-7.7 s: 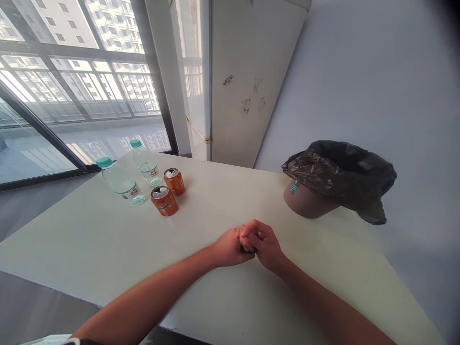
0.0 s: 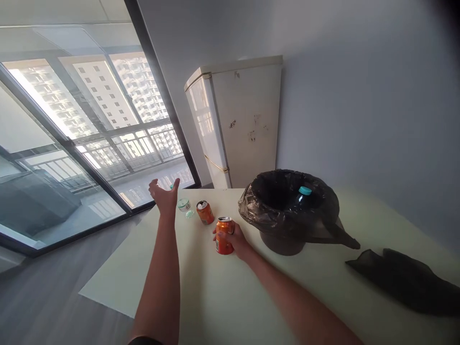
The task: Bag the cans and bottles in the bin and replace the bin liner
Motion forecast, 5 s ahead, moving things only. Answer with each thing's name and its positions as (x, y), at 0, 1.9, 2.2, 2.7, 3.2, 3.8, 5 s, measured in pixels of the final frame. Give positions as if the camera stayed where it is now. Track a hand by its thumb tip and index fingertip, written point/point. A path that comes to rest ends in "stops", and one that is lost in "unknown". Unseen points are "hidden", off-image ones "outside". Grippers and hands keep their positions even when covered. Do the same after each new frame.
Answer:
orange soda can: (225, 236) (225, 235) (225, 232) (228, 231) (229, 222) (226, 222) (222, 220)
left hand: (177, 180)/(160, 180) (229, 181)/(224, 177) (197, 208)/(195, 211) (216, 219)/(222, 215) (227, 222)/(230, 216) (221, 221)/(224, 215) (219, 220)/(220, 215)
right hand: (217, 232)/(219, 228) (218, 235)/(220, 224) (219, 234)/(222, 222) (222, 232)/(223, 219) (236, 215)/(231, 213) (228, 219)/(226, 213) (224, 221)/(222, 214)

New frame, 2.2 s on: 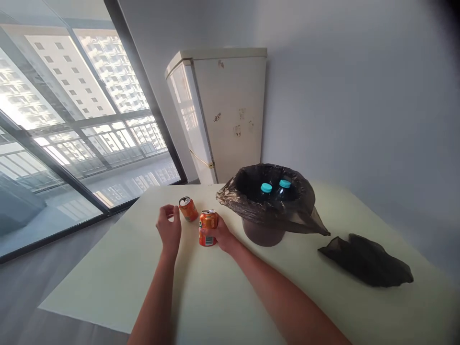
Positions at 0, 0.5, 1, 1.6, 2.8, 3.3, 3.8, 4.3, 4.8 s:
orange soda can: (208, 228) (210, 227) (212, 218) (209, 218) (205, 216) (210, 217) stops
left hand: (178, 206)/(176, 209) (198, 215)/(205, 212) (209, 219)/(213, 212) (203, 218)/(207, 211) (202, 216)/(203, 212) (207, 220)/(208, 211) (210, 221)/(211, 214) (209, 221)/(211, 218) (209, 222)/(211, 224)
right hand: (201, 231)/(205, 218) (204, 229)/(205, 216) (219, 211)/(214, 209) (210, 215)/(209, 209) (206, 217)/(205, 211) (210, 220)/(209, 211) (211, 221)/(210, 213) (211, 222)/(210, 216) (211, 222)/(209, 218)

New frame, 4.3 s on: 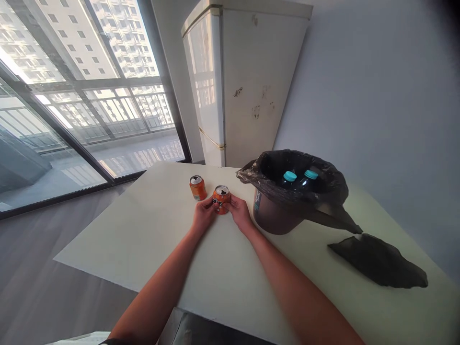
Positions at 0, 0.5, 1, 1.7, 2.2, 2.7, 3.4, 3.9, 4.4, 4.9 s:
orange soda can: (221, 199) (221, 200) (222, 199) (219, 203) (218, 205) (217, 206) (209, 203) (213, 206) (240, 224) (240, 220)
orange soda can: (198, 188) (198, 188) (198, 188) (198, 188) (227, 173) (303, 135) (292, 171) (288, 187) stops
right hand: (222, 203)/(220, 197) (222, 204)/(220, 199) (222, 202)/(219, 198) (227, 197)/(225, 191) (184, 188)/(186, 179) (295, 138)/(297, 120) (333, 221)/(334, 225) (260, 236)/(256, 230) (246, 223)/(244, 211) (245, 227)/(251, 211)

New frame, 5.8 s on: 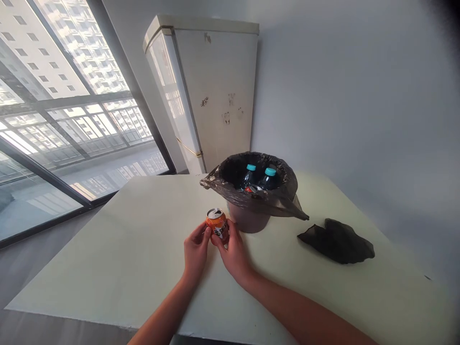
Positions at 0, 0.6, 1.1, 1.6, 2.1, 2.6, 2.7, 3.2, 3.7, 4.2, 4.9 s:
orange soda can: (218, 226) (212, 228) (216, 232) (216, 232) (215, 232) (214, 226) (213, 227) (215, 229) (215, 231) (207, 228) (181, 201)
left hand: (211, 228)/(211, 220) (209, 231)/(213, 222) (214, 236)/(217, 228) (213, 235)/(219, 228) (205, 227)/(217, 226) (215, 231)/(215, 227) (214, 232)/(214, 228) (213, 234)/(214, 228) (212, 234)/(216, 232) (202, 226)/(211, 224) (195, 204)/(196, 187)
right hand: (216, 233)/(221, 221) (217, 237)/(219, 223) (219, 233)/(219, 223) (220, 234)/(218, 226) (221, 231)/(220, 229) (219, 230)/(224, 234) (219, 231)/(222, 234) (221, 233)/(217, 237) (221, 233)/(217, 240) (216, 238)/(218, 237) (211, 246)/(215, 250)

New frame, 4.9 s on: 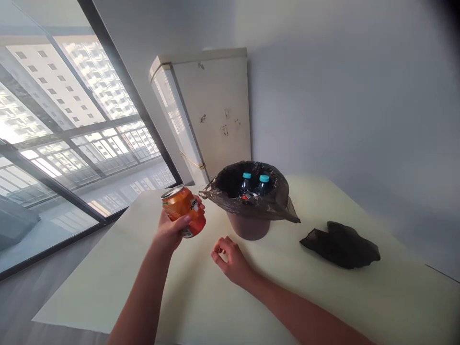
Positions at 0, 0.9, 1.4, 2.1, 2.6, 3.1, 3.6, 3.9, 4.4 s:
black bin liner: (249, 192) (249, 192) (248, 183) (252, 181) (237, 187) (232, 179) (228, 184) (230, 183) (236, 186)
orange soda can: (184, 211) (243, 190) (243, 190) (243, 190) (243, 190) (243, 190) (243, 190) (243, 190) hidden
left hand: (191, 213)/(194, 197) (203, 160)/(203, 172) (212, 167)/(208, 166) (198, 170)/(200, 169) (195, 159)/(194, 162) (164, 156)/(176, 156) (164, 153)/(192, 172) (197, 157)/(205, 155) (237, 187)/(237, 192)
right hand: (213, 253)/(217, 257) (213, 254)/(219, 259) (243, 245)/(261, 257) (309, 182)/(299, 178) (251, 157)/(249, 151) (288, 139)/(295, 150) (288, 124)/(263, 169) (247, 158)/(243, 162) (229, 177)/(233, 191)

